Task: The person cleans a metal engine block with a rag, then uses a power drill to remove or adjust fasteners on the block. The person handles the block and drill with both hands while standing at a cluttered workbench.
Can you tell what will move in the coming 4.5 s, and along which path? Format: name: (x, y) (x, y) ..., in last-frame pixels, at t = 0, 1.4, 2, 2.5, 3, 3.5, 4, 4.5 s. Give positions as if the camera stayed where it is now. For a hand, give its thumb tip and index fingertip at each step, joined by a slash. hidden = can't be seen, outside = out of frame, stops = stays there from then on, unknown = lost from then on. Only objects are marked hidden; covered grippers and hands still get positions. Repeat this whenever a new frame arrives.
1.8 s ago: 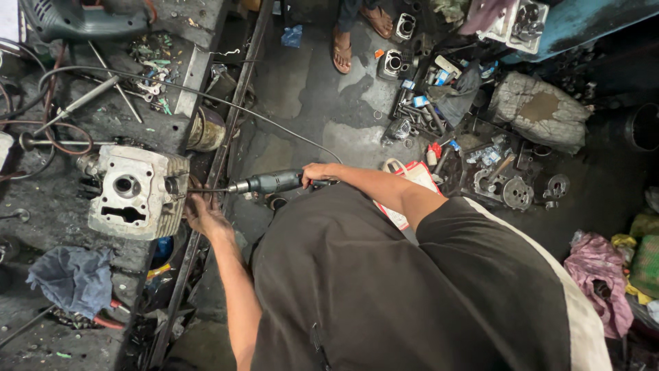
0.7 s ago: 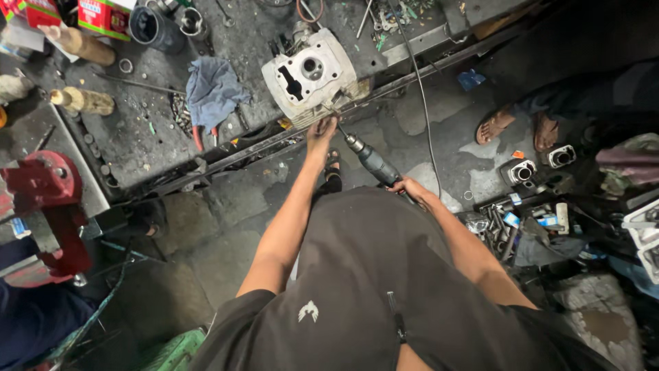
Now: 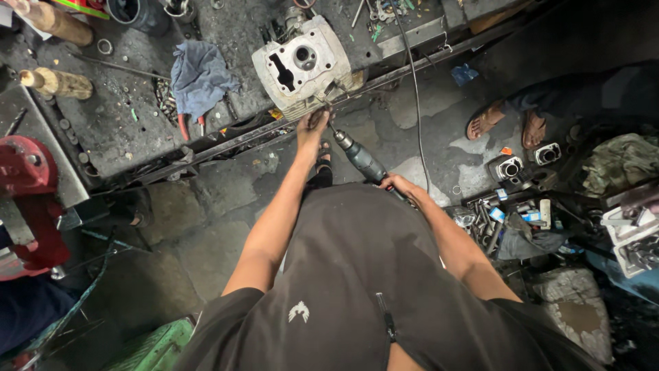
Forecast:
left hand: (329, 108)/(328, 100) (330, 96)/(334, 96) (335, 107)/(333, 105) (355, 166)/(367, 142) (356, 159)/(365, 141) (357, 156)/(356, 142) (356, 152)/(357, 149) (358, 152)/(351, 142)
right hand: (371, 184)/(367, 179) (377, 184)/(374, 180) (374, 185)/(374, 180) (370, 188)/(370, 182) (365, 184)/(380, 179) (376, 159)/(368, 181) (361, 170)/(352, 185) (363, 178)/(367, 190)

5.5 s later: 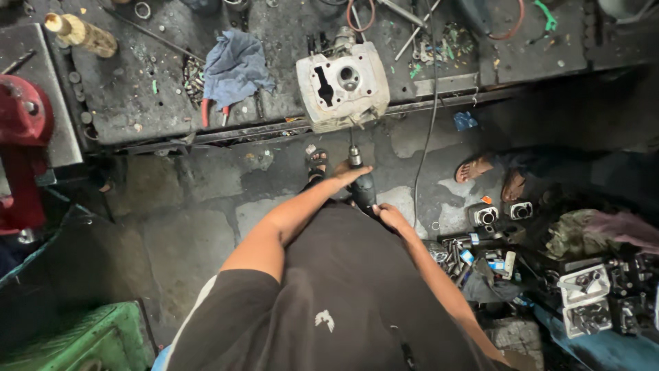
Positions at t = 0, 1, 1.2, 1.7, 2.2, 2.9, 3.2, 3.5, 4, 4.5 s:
right hand: (367, 202)/(370, 204) (371, 102)/(349, 89) (381, 100)/(367, 83) (350, 106)/(352, 77) (370, 102)/(361, 75) (370, 106)/(356, 87) (376, 108)/(368, 86) (350, 117)/(362, 89) (361, 104)/(369, 68) (346, 93)/(354, 61)

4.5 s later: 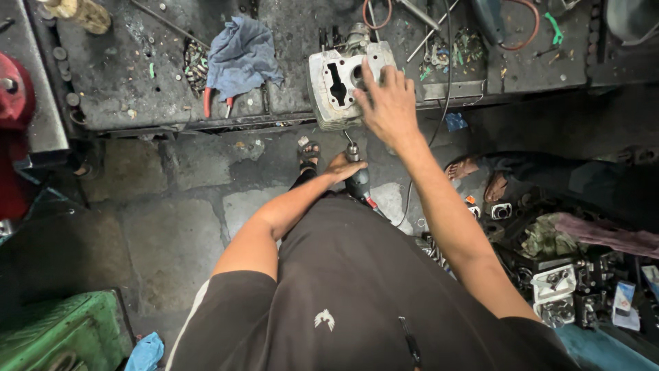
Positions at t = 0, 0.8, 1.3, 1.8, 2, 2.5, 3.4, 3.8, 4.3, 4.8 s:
left hand: (369, 164)/(362, 160) (375, 172)/(367, 171) (377, 174)/(368, 171) (378, 175)/(367, 166) (377, 174)/(362, 158) (377, 175)/(364, 162) (377, 171)/(364, 160) (375, 173)/(365, 158) (371, 168)/(357, 167) (370, 162)/(359, 163)
right hand: (358, 93)/(369, 61) (383, 167)/(398, 153) (366, 206)/(360, 201) (367, 203)/(364, 192) (368, 204)/(362, 194) (369, 203)/(363, 197) (362, 203)/(369, 199) (363, 198)/(361, 198) (364, 205)/(360, 203) (365, 201)/(362, 196)

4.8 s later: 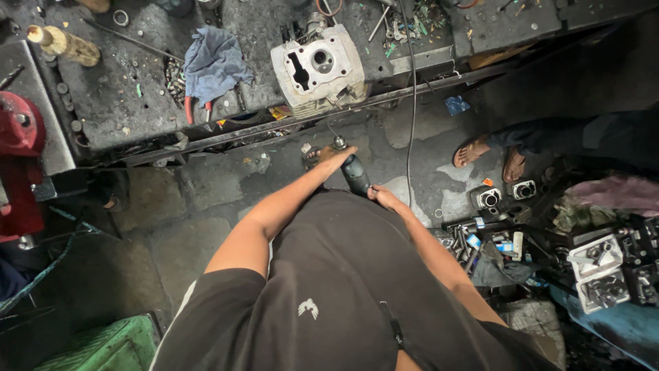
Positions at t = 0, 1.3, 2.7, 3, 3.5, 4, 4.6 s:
left hand: (357, 147)/(348, 152) (344, 110)/(341, 101) (339, 110)/(334, 98) (338, 111)/(331, 97) stops

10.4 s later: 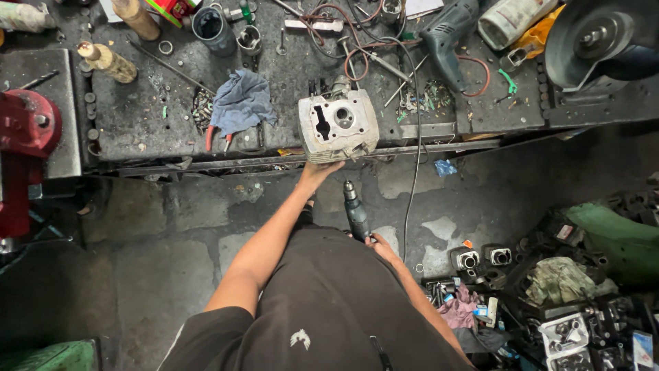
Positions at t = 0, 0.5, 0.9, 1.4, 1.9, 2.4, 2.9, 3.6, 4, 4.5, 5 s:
dark teal corded power drill: (356, 214) (356, 215) (357, 214) (356, 215) (357, 217) (357, 219) (357, 219) (355, 220) (355, 218) (356, 219) (370, 229)
left hand: (344, 162)/(340, 147) (347, 162)/(344, 148) (347, 163)/(346, 150) (349, 163)/(350, 153) (354, 183)/(352, 173) (362, 206)/(356, 199) (361, 207)/(356, 202) (356, 206)/(350, 199) (358, 207)/(350, 196) (361, 203)/(353, 194) (371, 222)/(362, 193)
right hand: (358, 233)/(361, 228) (357, 231)/(361, 228) (358, 230)/(362, 227) (359, 232)/(360, 229) (358, 234)/(361, 229) (359, 231)/(359, 230) (358, 231)/(361, 228) (363, 219)/(353, 242) (358, 235)/(354, 241) (357, 233)/(353, 242) (365, 256)/(376, 238)

